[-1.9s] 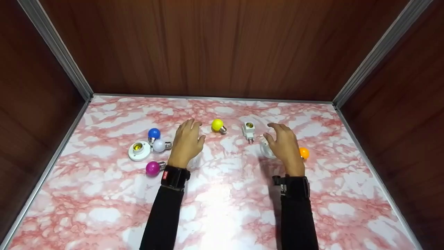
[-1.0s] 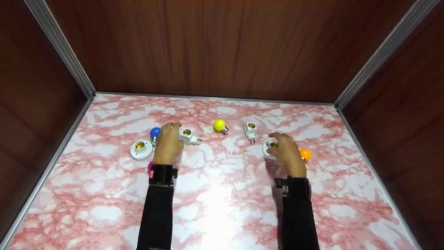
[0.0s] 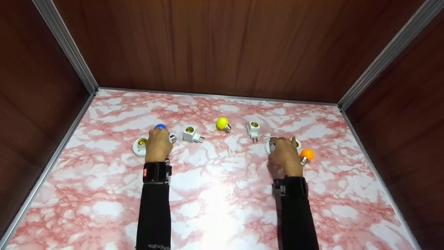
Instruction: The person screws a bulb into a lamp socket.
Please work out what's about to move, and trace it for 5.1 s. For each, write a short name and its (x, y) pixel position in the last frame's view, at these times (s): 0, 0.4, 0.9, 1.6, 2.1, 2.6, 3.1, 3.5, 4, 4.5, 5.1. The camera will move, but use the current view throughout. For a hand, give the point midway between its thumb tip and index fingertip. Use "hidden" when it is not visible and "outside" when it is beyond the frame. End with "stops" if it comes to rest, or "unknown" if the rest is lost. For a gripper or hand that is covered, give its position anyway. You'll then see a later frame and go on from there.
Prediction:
white bulb: (170, 139) (171, 138) (176, 128) (201, 125) (224, 129) (227, 128) stops
round white lamp socket: (273, 147) (272, 146) (265, 130) (270, 128) (255, 125) (250, 127) (244, 130) stops
blue bulb: (160, 128) (161, 128) (163, 130) (168, 133) stops
left hand: (171, 139) (172, 139) (179, 126) (207, 123) (228, 127) stops
right hand: (274, 145) (272, 146) (266, 125) (278, 123) (265, 122) (257, 121) (248, 128) stops

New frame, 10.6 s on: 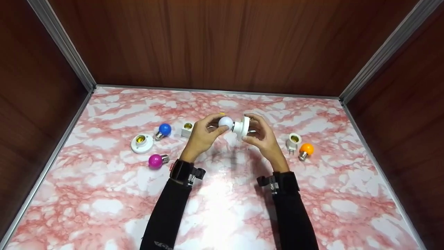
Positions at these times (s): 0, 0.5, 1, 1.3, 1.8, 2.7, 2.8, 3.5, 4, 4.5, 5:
white bulb: (227, 124) (227, 124) (228, 125) (231, 128) (237, 132) (246, 140) (248, 142) (257, 145) (260, 147) stops
round white lamp socket: (242, 128) (243, 128) (241, 132) (240, 137) (241, 143) (245, 150) (247, 151) (254, 153) stops
left hand: (230, 120) (232, 119) (232, 120) (236, 123) (242, 128) (233, 127) (225, 125) (202, 123) (198, 125) (195, 127) (195, 126)
right hand: (248, 123) (248, 124) (246, 128) (244, 133) (243, 140) (249, 147) (251, 148) (256, 154) (260, 152) (288, 135) (311, 137)

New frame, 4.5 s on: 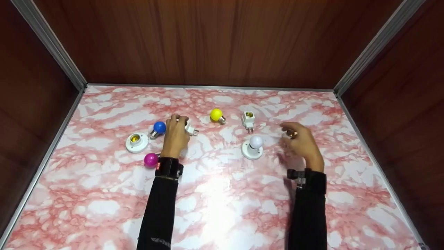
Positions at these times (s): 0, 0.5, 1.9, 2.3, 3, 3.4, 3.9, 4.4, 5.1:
orange bulb: (302, 144) (301, 144) (301, 139) (302, 135) (296, 118) (294, 115) (292, 114) (285, 114) (266, 115)
white plug-in socket with red switch: (189, 128) (189, 128) (189, 129) (191, 127) (193, 119) (195, 115) (200, 111) (204, 111) (220, 114)
left hand: (190, 124) (190, 123) (190, 126) (195, 123) (198, 116) (201, 112) (207, 108) (208, 108) (223, 109)
right hand: (284, 129) (307, 131) (304, 131) (306, 126) (304, 113) (299, 111) (298, 110) (290, 111) (271, 114)

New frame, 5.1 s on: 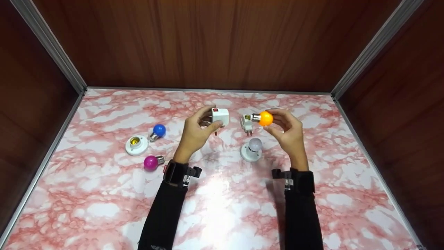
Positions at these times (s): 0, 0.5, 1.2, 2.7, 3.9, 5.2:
orange bulb: (265, 118) (251, 121) (245, 122) stops
right hand: (270, 117) (256, 121) (249, 122) stops

